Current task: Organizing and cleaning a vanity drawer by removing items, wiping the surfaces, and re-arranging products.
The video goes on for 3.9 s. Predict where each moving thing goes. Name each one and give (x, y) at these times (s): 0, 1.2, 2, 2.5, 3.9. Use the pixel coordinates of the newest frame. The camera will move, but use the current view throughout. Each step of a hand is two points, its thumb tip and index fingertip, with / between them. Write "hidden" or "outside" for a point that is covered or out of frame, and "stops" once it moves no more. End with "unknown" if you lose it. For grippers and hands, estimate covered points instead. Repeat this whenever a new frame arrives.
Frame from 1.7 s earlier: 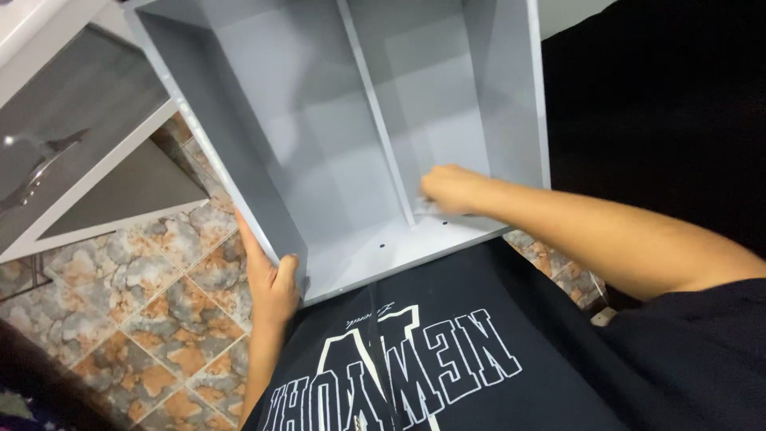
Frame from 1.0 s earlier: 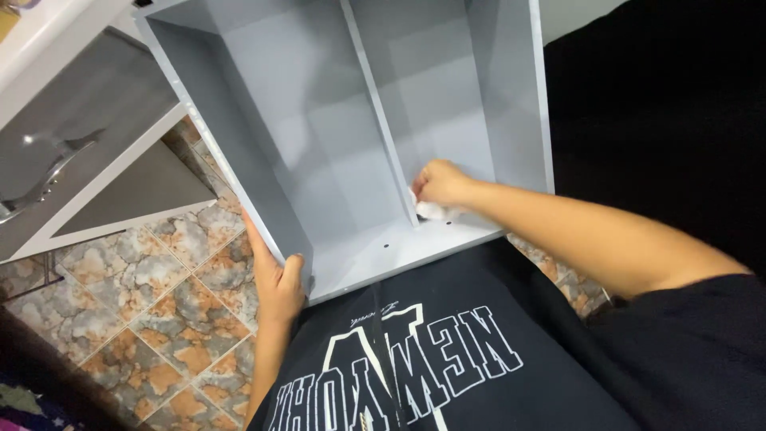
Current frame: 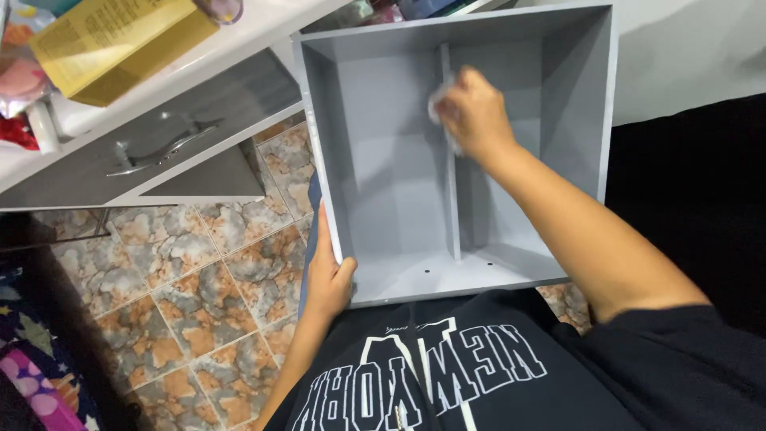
white cleaning wipe: (440, 108) (414, 68) (414, 64) (430, 202) (309, 207)
left hand: (346, 261)/(320, 202) (349, 265)/(322, 205) (346, 266)/(318, 207) (344, 266)/(316, 205) (347, 263)/(324, 218)
right hand: (440, 113)/(444, 109) (387, 95)/(405, 62) (396, 100)/(403, 81) (437, 242)/(434, 236) (348, 222)/(318, 206)

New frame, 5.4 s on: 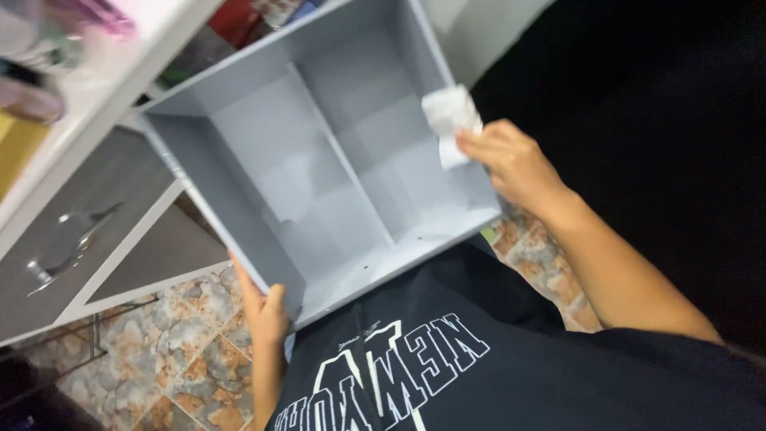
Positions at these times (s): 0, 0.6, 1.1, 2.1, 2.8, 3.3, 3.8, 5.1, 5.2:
gray divided drawer: (335, 162) (312, 160) (302, 158) (273, 151) (229, 95) (215, 101) (141, 82) stops
white cleaning wipe: (451, 122) (520, 195) (492, 211) hidden hidden hidden hidden hidden hidden
left hand: (280, 284)/(234, 249) (265, 301)/(223, 259) (262, 302)/(215, 260) (267, 282)/(201, 236) (253, 268)/(190, 226) (241, 247)/(178, 212) (188, 285)/(174, 271) outside unknown
right hand: (496, 160)/(463, 140) (540, 211)/(525, 200) (503, 216)/(502, 204) (474, 136)/(470, 102) (464, 72)/(460, 42) (409, 49)/(404, 18) (344, 141)/(356, 162) (276, 177)/(262, 163) (271, 177)/(256, 164)

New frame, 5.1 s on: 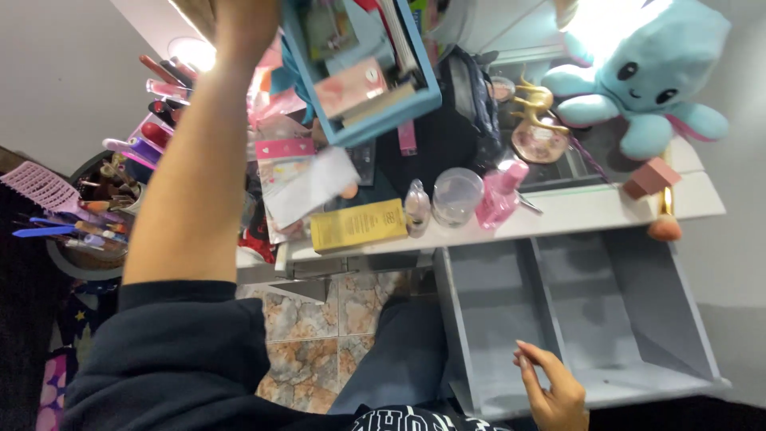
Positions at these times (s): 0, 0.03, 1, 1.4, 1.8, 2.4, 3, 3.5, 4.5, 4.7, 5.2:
light blue box: (359, 66) (362, 73) (495, 386) (517, 408) (543, 427) stops
white sachet: (397, 34) (400, 41) (519, 349) (530, 365) (529, 376) (540, 390) (613, 345) (550, 369) (550, 386) (556, 391) (576, 400)
light blue card: (357, 48) (359, 53) (512, 409) outside outside outside outside outside outside outside outside
light blue card: hidden hidden (530, 412) outside outside outside outside outside outside outside (561, 429)
green card of hairpins: (327, 30) (330, 37) (470, 397) (511, 429) stops
small pink carton: (352, 87) (355, 93) outside outside stops
right hand: (523, 357)/(521, 341) (522, 356)/(520, 339) outside/(560, 381) outside/(604, 391) (562, 395)/(559, 378) (570, 382)/(556, 362) (608, 376)/(614, 363) (565, 379)/(569, 366) (548, 383)/(554, 382) (550, 390)/(557, 386) (499, 402)/(500, 389)

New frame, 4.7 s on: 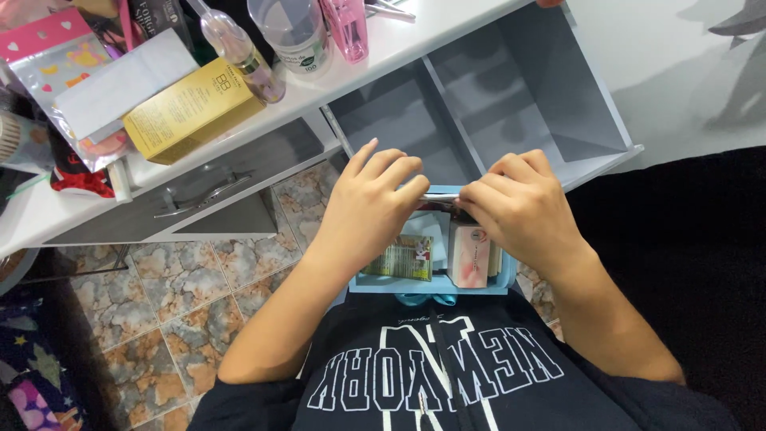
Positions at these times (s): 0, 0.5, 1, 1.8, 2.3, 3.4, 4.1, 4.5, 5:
light blue card: (419, 226) (407, 230) (396, 234) (406, 179) (435, 188) (420, 182) hidden hidden hidden
light blue card: (442, 230) (435, 227) (429, 225) (493, 159) (498, 165) (464, 170) (415, 202) (409, 195) (420, 198)
left hand: (417, 200)/(417, 186) (396, 257)/(393, 251) (406, 241)/(393, 200) (401, 181)/(402, 164) (403, 186)/(410, 179) (412, 206)/(413, 191) (398, 210)/(390, 189) (394, 211)/(386, 190) (398, 252)/(394, 239)
right hand: (462, 206)/(466, 199) (426, 241)/(424, 229) (440, 232)/(441, 217) (490, 165)/(491, 150) (505, 166)/(508, 151) (466, 175)/(470, 152) (446, 222)/(432, 202) (435, 203)/(431, 188) (461, 209)/(454, 194)

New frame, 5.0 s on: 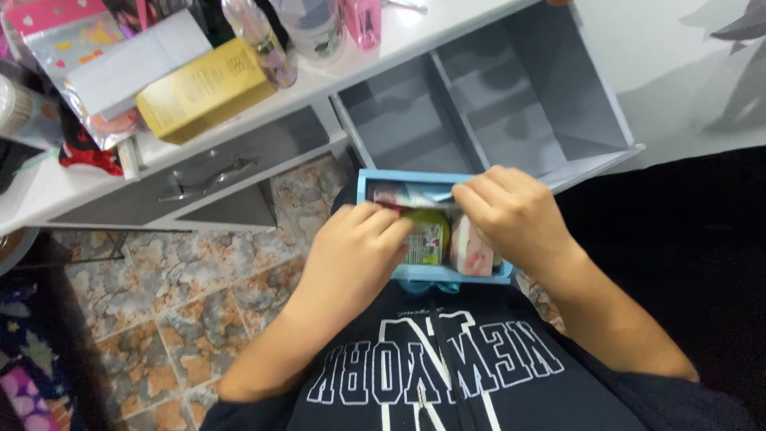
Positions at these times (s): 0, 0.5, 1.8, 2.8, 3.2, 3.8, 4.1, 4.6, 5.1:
green card of hairpins: (416, 242) (410, 223) (427, 209) (405, 203) hidden hidden hidden hidden hidden
round green compact: (429, 225) (429, 225) (429, 225) (429, 225) (429, 225) (429, 225) (406, 248) (439, 235) (550, 197)
left hand: (406, 249)/(402, 237) (397, 238)/(395, 229) (411, 209)/(406, 206) (439, 256)/(412, 214) (403, 229)/(407, 200) (367, 240)/(368, 221) (382, 233)/(385, 207) (382, 232)/(391, 194) (424, 256)/(433, 236)
right hand: (469, 208)/(462, 193) (463, 210)/(469, 184) (447, 228)/(450, 196) (440, 205)/(447, 200) (444, 198)/(443, 191) (436, 214)/(422, 191) (420, 245)/(407, 220) (463, 251)/(445, 224) (567, 211)/(580, 181)

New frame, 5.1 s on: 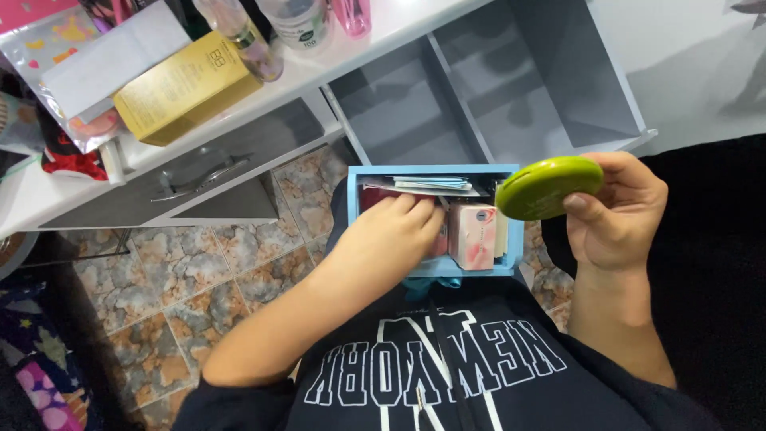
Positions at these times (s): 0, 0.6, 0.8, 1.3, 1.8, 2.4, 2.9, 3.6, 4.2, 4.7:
round green compact: (548, 188) (591, 159) (562, 84) outside outside stops
small pink carton: (474, 237) (474, 237) (466, 229) (478, 232) (477, 226) (457, 175) (467, 201) (291, 79) (423, 235) (636, 270)
round pink jar: hidden hidden hidden hidden hidden hidden hidden (548, 142) (479, 199) (484, 229)
left hand: (420, 249)/(429, 228) (441, 258)/(491, 222) (454, 239)/(475, 219) (458, 239)/(483, 227) (470, 231)/(495, 205) (451, 224)/(439, 164) (444, 240)/(445, 160) (280, 98)/(340, 58) (391, 185)/(471, 158) (455, 252)/(473, 221)
right hand: (570, 202)/(584, 170) (616, 145)/(608, 126) (596, 74)/(585, 64) outside (542, 188)/(551, 166) (521, 208)/(560, 172) (487, 229)/(479, 188) (569, 163)/(567, 123) (515, 237)/(528, 203) (619, 324)/(672, 240)

